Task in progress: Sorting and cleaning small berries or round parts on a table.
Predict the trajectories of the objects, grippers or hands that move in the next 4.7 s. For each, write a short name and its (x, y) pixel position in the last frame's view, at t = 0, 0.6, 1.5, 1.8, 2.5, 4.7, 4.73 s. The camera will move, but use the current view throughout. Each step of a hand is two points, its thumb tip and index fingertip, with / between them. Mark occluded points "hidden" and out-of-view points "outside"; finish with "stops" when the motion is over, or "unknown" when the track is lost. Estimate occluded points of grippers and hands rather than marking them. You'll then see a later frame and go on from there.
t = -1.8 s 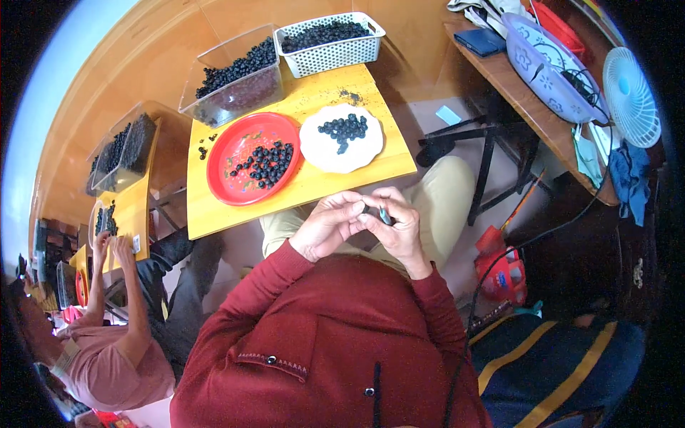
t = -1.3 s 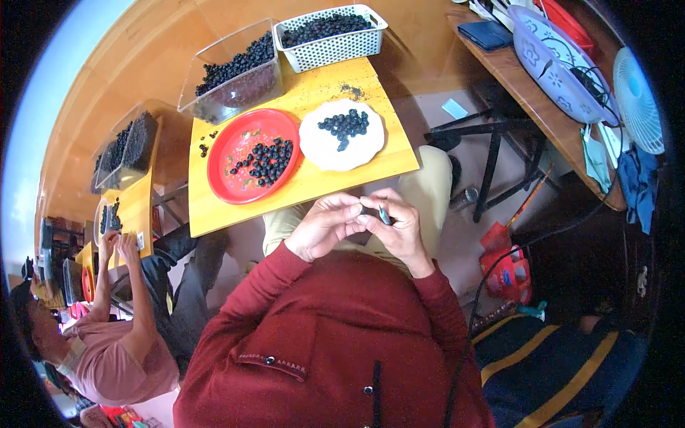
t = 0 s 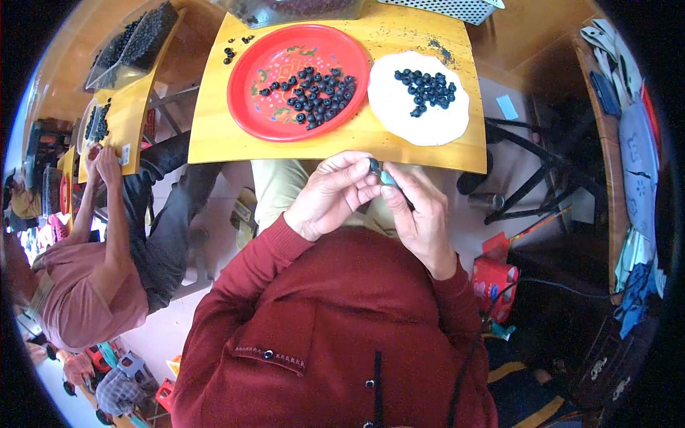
teal utility knife: (387, 179) (384, 183) (394, 180) (414, 179) (441, 195) (455, 174) (455, 174)
small black round part: (374, 165) (370, 171) (375, 176) (343, 129) hidden hidden hidden
small black round part: (414, 113) (414, 113) (414, 113) (414, 113) (411, 110) (440, 172) (440, 173)
left hand: (357, 164)/(366, 157) (354, 170)/(363, 163) (360, 173)/(371, 167) (338, 135)/(337, 127) (408, 119)/(406, 107) (430, 175)/(432, 163) (431, 175)/(432, 164)
right hand: (386, 188)/(391, 165) (381, 192)/(386, 169) (393, 189)/(395, 167) (409, 187)/(411, 169) (438, 201)/(438, 187) (458, 183)/(453, 170) (456, 183)/(452, 171)

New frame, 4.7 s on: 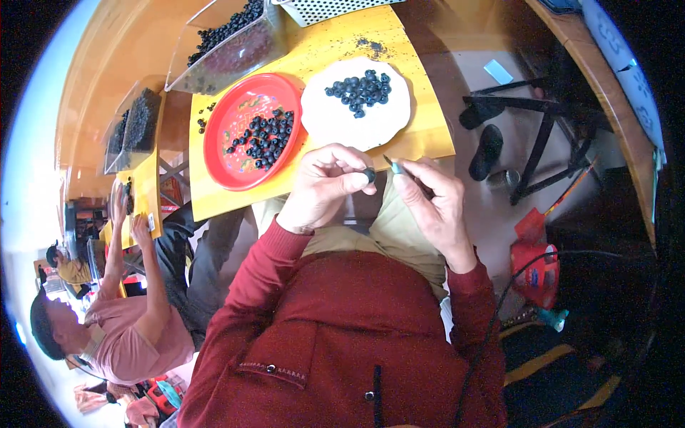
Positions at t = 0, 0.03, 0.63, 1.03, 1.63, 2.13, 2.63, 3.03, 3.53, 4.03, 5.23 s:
teal utility knife: (398, 169) (397, 169) (411, 171) (416, 174) (417, 182) (412, 184) (396, 200) (398, 197) (405, 196) (408, 195) (402, 181)
small black round part: (368, 175) (370, 176) (378, 187) (382, 185) (381, 192) (370, 187) (264, 136) hidden hidden hidden hidden
small black round part: (360, 114) (360, 114) (360, 114) (360, 114) (360, 114) (360, 114) (360, 114) (360, 114) (362, 115) (365, 125) (358, 171)
left hand: (360, 181)/(359, 169) (362, 182)/(361, 169) (371, 192)/(368, 178) (371, 188)/(370, 176) (371, 193)/(370, 184) (362, 192)/(358, 181) (267, 144)/(262, 136) (327, 135)/(326, 119) (359, 124)/(359, 114) (363, 132)/(362, 123) (353, 170)/(365, 160)
right hand: (399, 178)/(399, 166) (398, 180)/(398, 168) (390, 178)/(380, 171) (394, 181)/(383, 172) (393, 189)/(381, 183) (386, 195)/(375, 183) (375, 209)/(367, 200) (377, 205)/(373, 196) (384, 202)/(379, 194) (386, 202)/(381, 192) (362, 182)/(370, 161)

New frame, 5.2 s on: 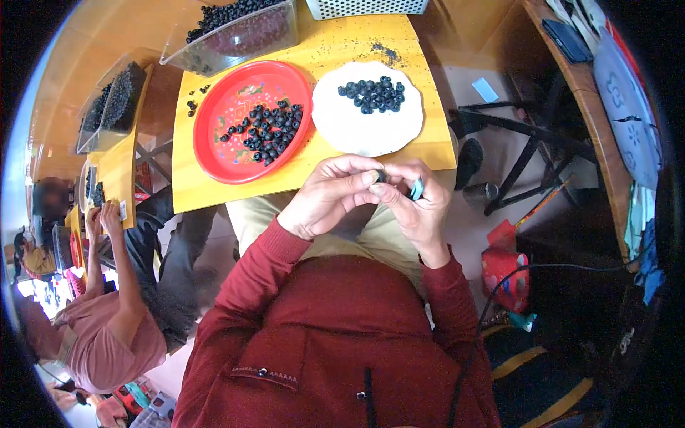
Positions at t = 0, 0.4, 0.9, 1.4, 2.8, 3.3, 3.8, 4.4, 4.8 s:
teal utility knife: (416, 189) (407, 183) (408, 176) (421, 173) (420, 163) (398, 174) (410, 172) (334, 135) (371, 120)
left hand: (369, 174)/(381, 165) (358, 169)/(370, 162) (358, 173)/(364, 167) (363, 173)/(372, 168) (361, 166)/(367, 164) (368, 168)/(371, 165) (374, 176)/(370, 169) (346, 178)/(359, 186) (351, 190)/(357, 196)
right hand: (376, 186)/(387, 167) (367, 182)/(377, 163) (369, 185)/(372, 171) (392, 175)/(385, 170) (423, 167)/(418, 156) (385, 180)/(383, 162) (390, 181)/(378, 173) (313, 145)/(318, 129) (354, 125)/(360, 113)

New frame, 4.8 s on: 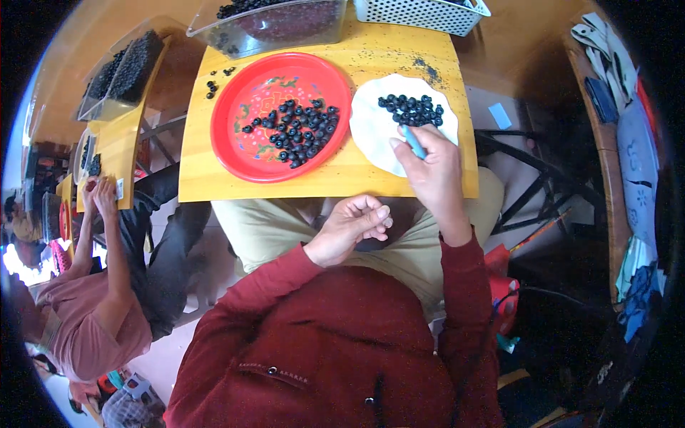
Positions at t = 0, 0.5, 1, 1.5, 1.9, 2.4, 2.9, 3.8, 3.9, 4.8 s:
teal utility knife: (412, 141) (413, 135) (403, 138) (434, 162) (437, 182) (444, 191) (451, 195) (430, 189) (430, 189) (437, 193)
small black round part: hidden hidden hidden (404, 152) (408, 170) (416, 179) stops
left hand: (379, 207)/(383, 214) (393, 224)/(392, 225) (397, 226)/(394, 227) (385, 183)/(385, 178) (389, 166)/(398, 166) (401, 172)/(406, 169) (402, 177)/(411, 170) (401, 174)/(408, 161) (401, 175)/(408, 162) (404, 177)/(412, 170)
right hand: (396, 143)/(401, 131) (412, 141)/(415, 127) (405, 145)/(406, 138) (404, 162)/(409, 158) (409, 180)/(406, 160) (417, 189)/(415, 169) (420, 192)/(425, 170) (431, 196)/(430, 174) (433, 197)/(430, 177) (440, 198)/(438, 178)

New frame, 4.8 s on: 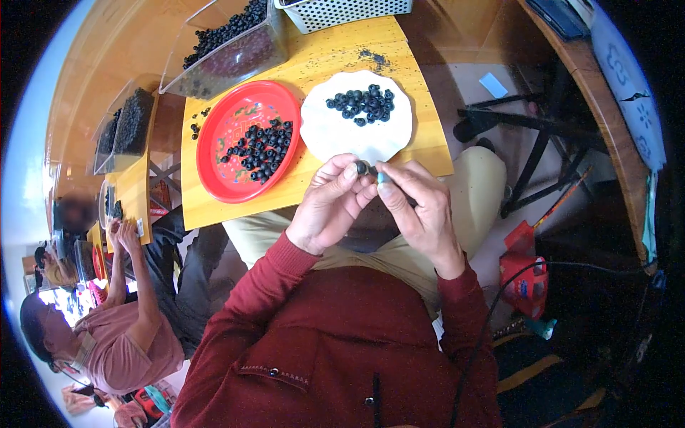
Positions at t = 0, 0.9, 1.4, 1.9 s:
teal utility knife: (383, 178) (393, 172) (387, 187) (385, 193)
small black round part: (361, 168) (370, 183) stops
left hand: (346, 170)/(354, 161) (357, 184)/(364, 176) stops
right hand: (385, 182)/(383, 162) (395, 178)/(393, 163) (390, 194)/(388, 174) (389, 199)/(385, 181)

